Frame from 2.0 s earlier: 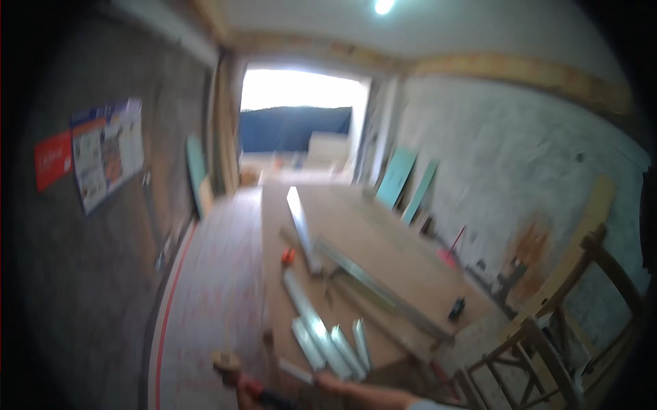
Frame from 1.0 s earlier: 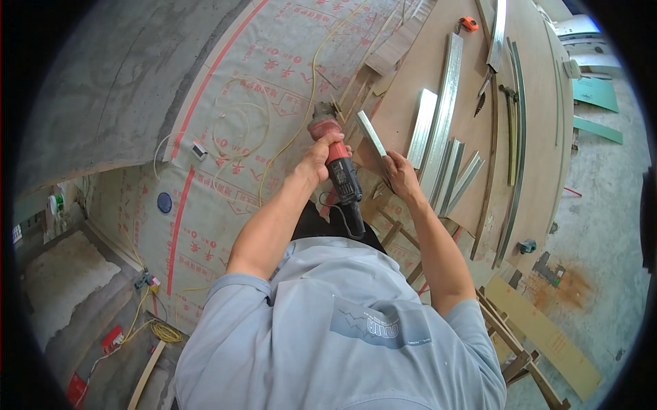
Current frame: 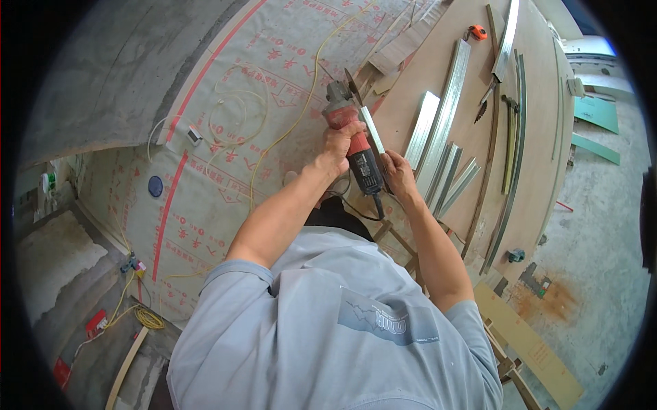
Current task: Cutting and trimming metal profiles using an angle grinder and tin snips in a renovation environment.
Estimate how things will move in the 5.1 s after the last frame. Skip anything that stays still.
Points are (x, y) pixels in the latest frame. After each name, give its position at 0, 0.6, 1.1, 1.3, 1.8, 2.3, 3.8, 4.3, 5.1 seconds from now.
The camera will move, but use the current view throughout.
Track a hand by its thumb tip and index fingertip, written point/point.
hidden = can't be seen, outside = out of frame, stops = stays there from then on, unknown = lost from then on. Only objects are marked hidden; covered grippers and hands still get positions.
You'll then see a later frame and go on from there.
red and black angle grinder: (356, 147) (360, 148) (359, 148) (361, 149) (361, 152) (352, 148) (346, 155) (346, 155) (346, 161)
left hand: (363, 125)/(359, 121) (364, 128)/(358, 124) (365, 127)/(359, 123) (366, 128)/(360, 125) (366, 133)/(360, 129) (358, 128)/(354, 124) (352, 138)/(351, 135) (351, 138)/(351, 133) (353, 147)/(354, 141)
right hand: (382, 155)/(378, 156) (384, 155)/(380, 156) (383, 155)/(379, 156) (386, 154)/(380, 156) (383, 153)/(378, 153) (385, 154)/(391, 140) (372, 170)/(374, 142) stops

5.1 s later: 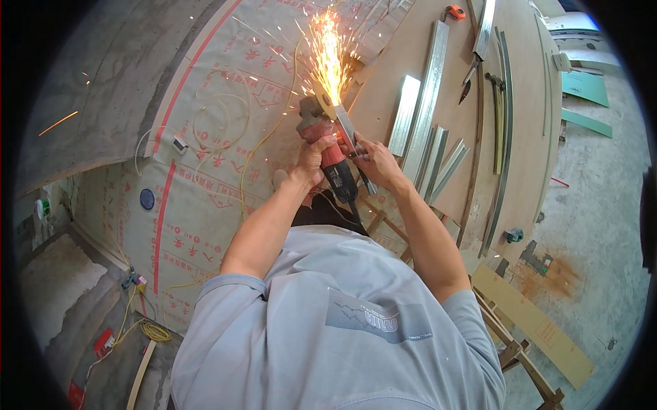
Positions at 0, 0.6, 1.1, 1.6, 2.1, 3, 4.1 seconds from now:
red and black angle grinder: (330, 155) (306, 148) (313, 146) (326, 135) (335, 132) (339, 133) (340, 137)
short galvanized metal channel: (353, 146) (368, 139) (358, 128) (360, 132) stops
left hand: (334, 140)/(336, 133) (307, 129)/(305, 117) (315, 125)/(315, 127) (334, 118)/(332, 121) (345, 113)/(342, 112) (343, 114)/(338, 109) (345, 118)/(340, 115)
right hand: (359, 158)/(356, 133) (382, 141)/(373, 131) (358, 133)/(359, 131) (364, 136)/(361, 142) (362, 137)/(359, 144) stops

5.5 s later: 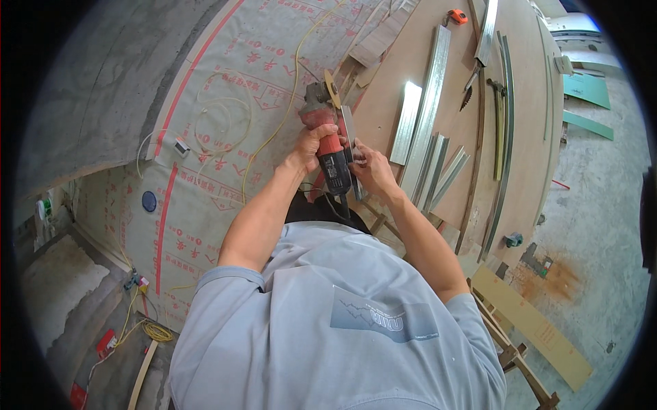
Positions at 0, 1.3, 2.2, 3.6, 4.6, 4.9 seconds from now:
red and black angle grinder: (327, 145) (328, 145) (325, 150) (302, 119) (331, 118) (335, 117)
short galvanized metal channel: (351, 149) (349, 151) (352, 148) (411, 113) stops
short galvanized metal channel: (434, 171) (434, 171) (434, 171) (434, 171) (366, 124) (367, 123)
left hand: (335, 128)/(334, 125) (334, 127)/(336, 126) (333, 135)/(335, 132) (308, 103)/(314, 98) (346, 104)/(344, 109) (352, 101)/(350, 107)
right hand: (353, 165)/(356, 138) (351, 165)/(354, 142) (350, 164)/(355, 139) (425, 158)/(439, 152) (366, 128)/(362, 134) (366, 127)/(362, 133)

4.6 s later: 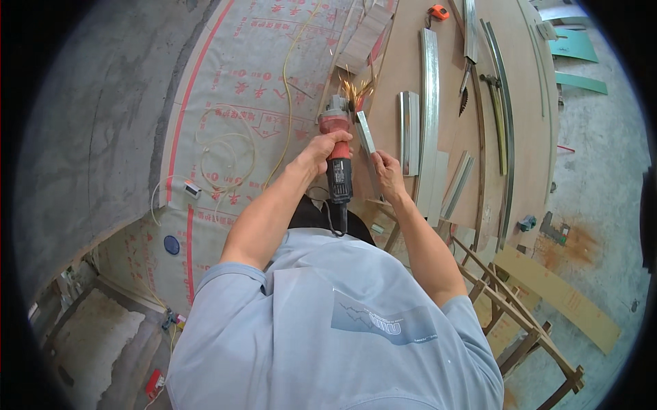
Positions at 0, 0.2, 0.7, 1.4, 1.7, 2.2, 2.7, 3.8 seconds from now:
red and black angle grinder: (338, 151) (342, 153) (352, 148) (353, 147) (354, 150) (356, 149) (357, 153) (338, 155)
left hand: (349, 135)/(348, 139) (355, 135)/(354, 139) (359, 127)/(356, 127) (361, 130)/(358, 128) (362, 132)/(358, 128) (363, 133)/(358, 128) (364, 136)/(359, 133) (346, 136)/(345, 133)
right hand: (372, 153)/(369, 158) (373, 152)/(369, 157) (373, 152)/(369, 158) (374, 152)/(368, 158) (374, 152)/(367, 157) (375, 151)/(370, 158) (375, 151)/(370, 158) (363, 175)/(368, 145)

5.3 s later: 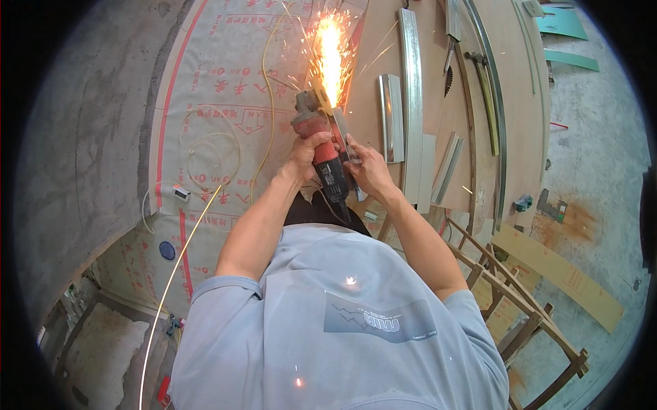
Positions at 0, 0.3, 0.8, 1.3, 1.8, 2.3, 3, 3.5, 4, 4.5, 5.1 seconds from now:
red and black angle grinder: (323, 153) (325, 155) (319, 152) (295, 153) (320, 146) (328, 149) (336, 144) (337, 145) (340, 149) (341, 150) (324, 153)
short galvanized metal channel: (347, 150) (347, 150) (354, 143) (382, 138) (356, 145) (358, 141) (358, 142) (356, 142) (357, 142) (359, 142) (351, 151)
left hand: (329, 135)/(331, 131) (330, 137)/(332, 133) (322, 133)/(322, 124) (295, 136)/(298, 131) (324, 127)/(324, 130) (338, 131)/(338, 135) (343, 126)/(340, 122) (345, 126)/(341, 123) (345, 131)/(342, 128) (346, 132)/(343, 129) (331, 134)/(330, 129)
right hand: (348, 165)/(350, 137) (348, 165)/(350, 136) (358, 166)/(350, 147) (382, 136)/(386, 132) (361, 139)/(358, 145) (360, 138)/(359, 146) (360, 138)/(357, 146) (359, 139)/(356, 146) (360, 139)/(355, 143) (362, 140)/(360, 136) (350, 163)/(355, 134)

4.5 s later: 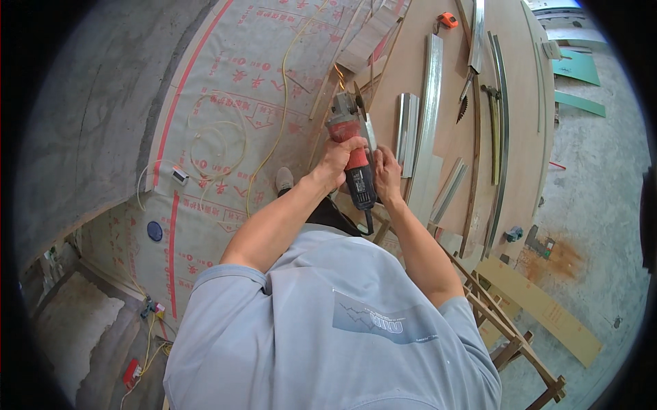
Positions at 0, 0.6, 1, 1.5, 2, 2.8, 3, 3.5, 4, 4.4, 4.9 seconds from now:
red and black angle grinder: (354, 157) (338, 157) (338, 157) (339, 156) (338, 161) (332, 159) (327, 157) (320, 157) (329, 151) (336, 152) (346, 148)
short galvanized metal channel: (373, 152) (365, 159) (365, 160) (364, 160) (363, 160) (402, 139) (418, 132) stops
short galvanized metal channel: (448, 192) (448, 192) (448, 192) (448, 192) (448, 192) (448, 192) (448, 192) (437, 171) (366, 148) stops
left hand: (362, 141)/(359, 137) (347, 140)/(347, 135) (348, 140)/(348, 138) (348, 140)/(348, 138) (348, 145)/(349, 142) (341, 144)/(345, 135) (334, 143)/(336, 133) (326, 139)/(328, 138) (339, 134)/(337, 138) (350, 137)/(348, 140) (354, 131)/(349, 127)
right hand: (374, 151)/(372, 148) (360, 172)/(368, 145) (360, 173)/(368, 146) unknown

